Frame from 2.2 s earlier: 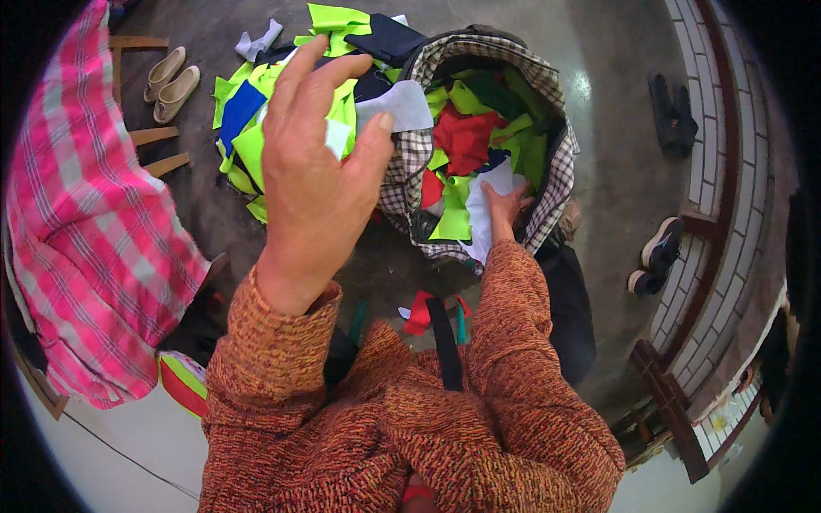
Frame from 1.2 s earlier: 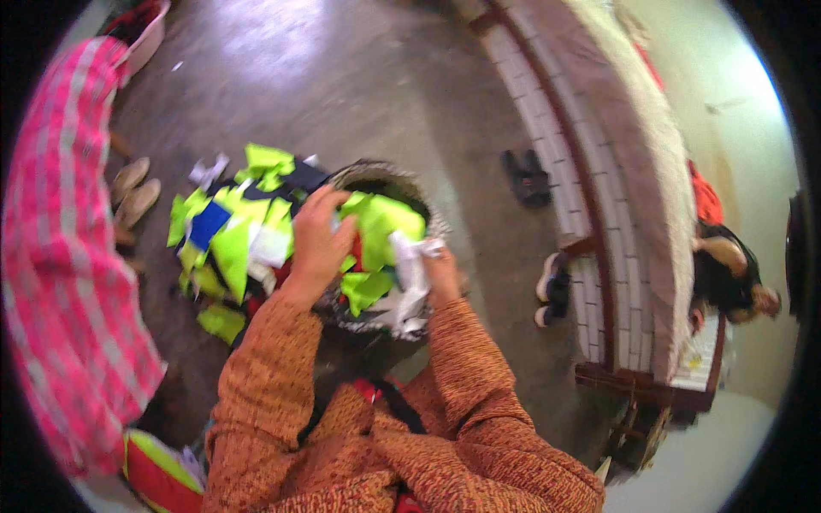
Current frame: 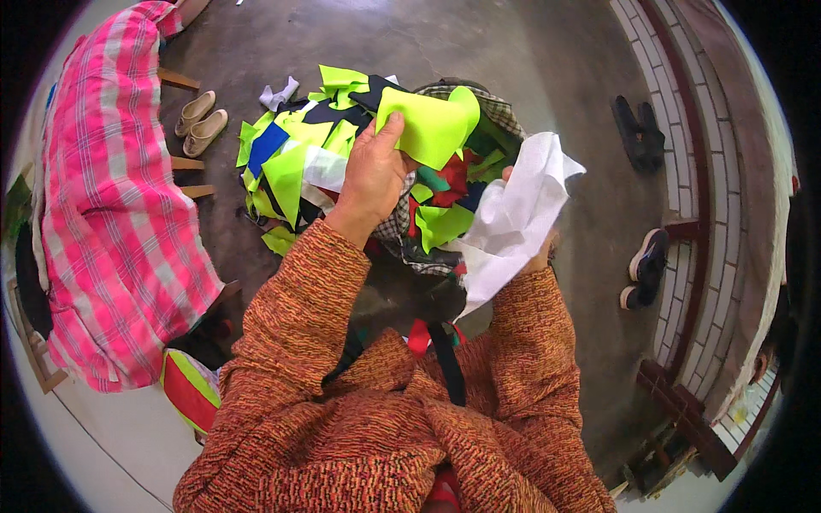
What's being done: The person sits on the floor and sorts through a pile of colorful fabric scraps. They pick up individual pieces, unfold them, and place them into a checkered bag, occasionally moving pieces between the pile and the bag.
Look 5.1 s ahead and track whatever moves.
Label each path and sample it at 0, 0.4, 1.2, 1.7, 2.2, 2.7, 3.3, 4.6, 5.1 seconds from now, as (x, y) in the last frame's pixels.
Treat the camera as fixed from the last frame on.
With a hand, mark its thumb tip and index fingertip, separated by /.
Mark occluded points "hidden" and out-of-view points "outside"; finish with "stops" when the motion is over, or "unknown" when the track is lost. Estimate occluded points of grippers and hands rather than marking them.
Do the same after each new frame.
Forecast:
large white fabric scrap: (516, 218) (495, 179) (401, 105) (276, 108) (297, 152) (290, 156) stops
neon yellow fabric scrap: (430, 124) (446, 146) (447, 168) (328, 154) (340, 142) stops
dark green fabric scrap: (432, 180) (432, 180) (432, 180) (432, 180) (432, 180) (432, 180) (432, 180) (461, 165) (448, 152)
red fabric scrap: (449, 180) (449, 180) (449, 180) (449, 180) (449, 180) (449, 180) (454, 155) (454, 158) (459, 149)
left hand: (396, 112)/(414, 106) (444, 145)/(461, 149) (343, 107)/(368, 96) (229, 111)/(246, 99) (271, 115)/(251, 98) (337, 115)/(322, 94) (345, 152)/(340, 120) (372, 155)/(362, 135) (454, 188)/(442, 160)
right hand: (537, 183)/(514, 166) (514, 167)/(520, 148) (529, 163)/(531, 156) (521, 161)/(523, 154) (516, 161)/(517, 154) (459, 202)/(467, 197) (443, 191)/(479, 169) (487, 196)/(497, 165) (478, 186)/(486, 159)

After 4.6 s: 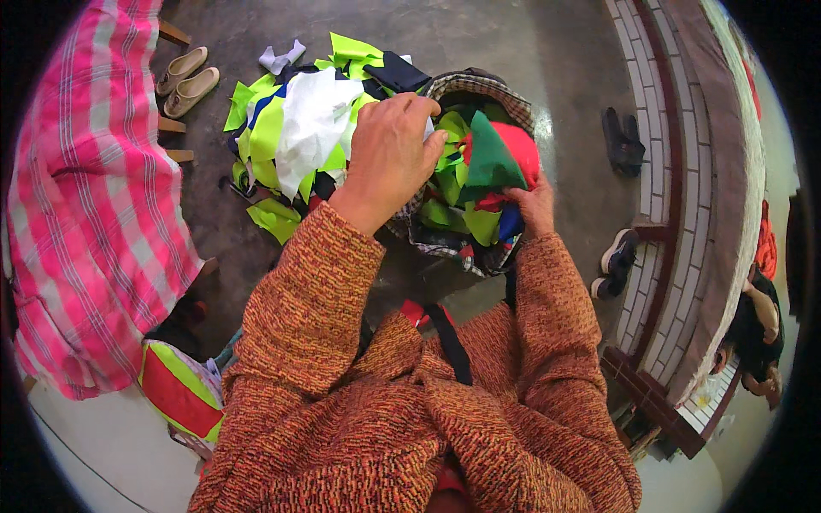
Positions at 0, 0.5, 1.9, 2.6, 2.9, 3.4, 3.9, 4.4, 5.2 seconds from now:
dark green fabric scrap: (490, 156) (488, 141) (455, 117) (467, 140) (464, 145) (479, 165) (468, 156) (477, 133) (418, 78)
red fabric scrap: (518, 154) (529, 140) (527, 167) (520, 171) (519, 162) (527, 158) (528, 147) (504, 160) (450, 107)
left hand: (441, 135)/(434, 114) (501, 179)/(486, 150) (471, 84)/(498, 95) (501, 111)/(512, 115) (502, 116)/(507, 116) (514, 154)/(493, 116) (470, 103)/(478, 104) (495, 134)/(494, 123) (428, 77)/(433, 71)
right hand: (505, 188)/(515, 160) (511, 179)/(524, 156) (551, 169)/(558, 151) (544, 160)/(534, 139) (522, 179)/(521, 140) (530, 178)/(529, 138) (529, 186)/(535, 131) (465, 202)/(476, 162) (503, 169)/(512, 155)

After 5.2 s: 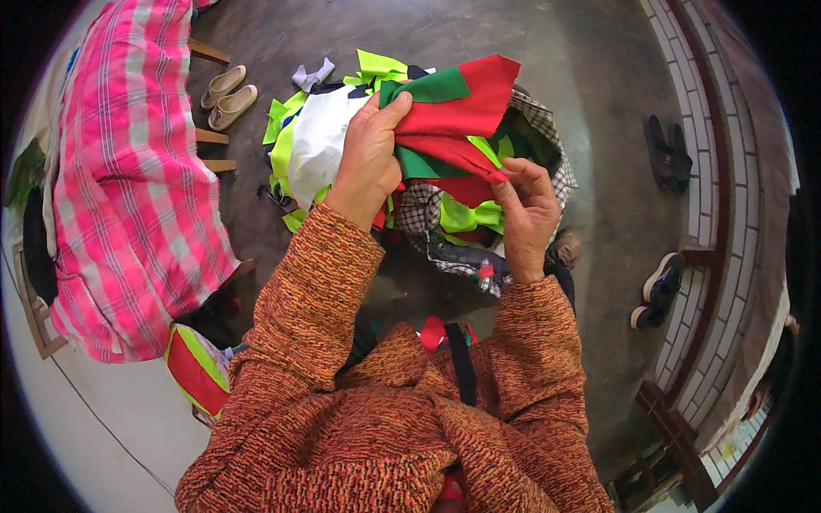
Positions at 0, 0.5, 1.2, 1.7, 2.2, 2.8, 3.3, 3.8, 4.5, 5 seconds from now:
dark green fabric scrap: (430, 90) (349, 68) (414, 87) stops
red fabric scrap: (462, 118) (386, 93) (396, 93) stops
bunch of neon, blue and red scraps: hidden (475, 182) (475, 182) (480, 163) (483, 158) (523, 198) (534, 216) (516, 208) (526, 193) (532, 196)
blue fabric scrap: hidden hidden hidden hidden hidden (479, 142) (532, 149) (482, 126) (482, 169) (492, 148)
curved red fabric scrap: hidden hidden hidden hidden hidden (472, 220) (477, 235) (473, 200) (472, 220) (486, 186)
left hand: (405, 91)/(414, 84) (326, 84)/(324, 73) (315, 76)/(297, 65) (426, 128)/(419, 109) (462, 163)/(464, 149) (463, 129)/(458, 118) (513, 147)/(522, 153) (486, 129)/(489, 122) (482, 127)/(483, 127) (477, 162)/(474, 160)
right hand: (498, 181)/(507, 166) (525, 167)/(528, 158) (544, 166)/(548, 160) (456, 207)/(489, 168) (462, 209)/(468, 182) (526, 218)/(529, 186) (555, 211)/(523, 183) (549, 172)/(549, 153) (542, 165)/(517, 157) (557, 169)/(524, 156)

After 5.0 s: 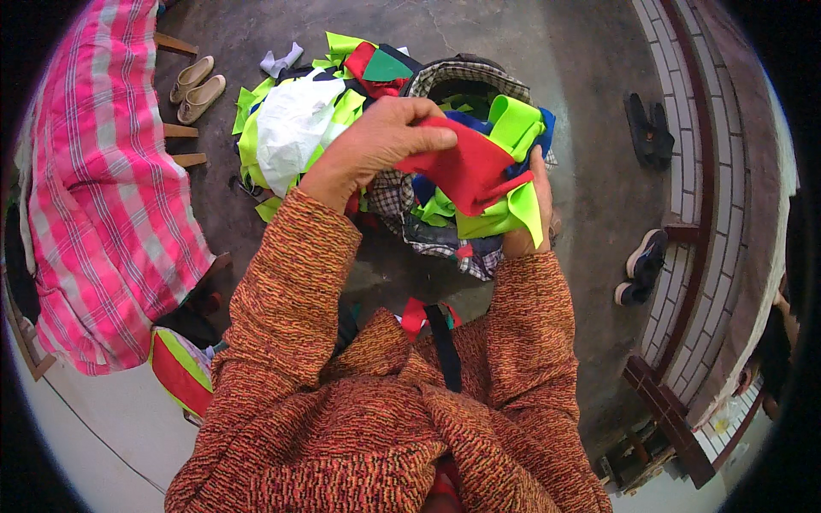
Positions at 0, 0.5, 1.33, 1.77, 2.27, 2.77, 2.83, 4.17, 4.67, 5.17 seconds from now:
bunch of neon, blue and red scraps: (511, 173) (514, 164) (512, 166) (508, 166) (506, 164) (490, 165) (487, 165) (476, 189) (483, 200) (493, 188)
blue fabric scrap: (467, 123) (393, 136) stops
curved red fabric scrap: (462, 164) (396, 85) (334, 74) (331, 81) (309, 74) (369, 83) (364, 77) (455, 125) (454, 123) (382, 82)
left hand: (451, 139)/(448, 137) (359, 55)/(371, 50) (310, 49)/(320, 53) (296, 46)/(315, 55) (293, 52)/(304, 47) (290, 46)/(332, 35) (290, 46)/(330, 34) (455, 114)/(474, 110) (466, 142)/(470, 130) (362, 75)/(348, 75)
right hand: (537, 145)/(501, 133) (549, 150)/(523, 132) (542, 146)/(519, 127) (540, 143)/(516, 124) (539, 142)/(514, 124) (524, 143)/(514, 135) (521, 145)/(514, 137) (483, 151)/(482, 146) (490, 149)/(466, 145) (518, 144)/(499, 134)

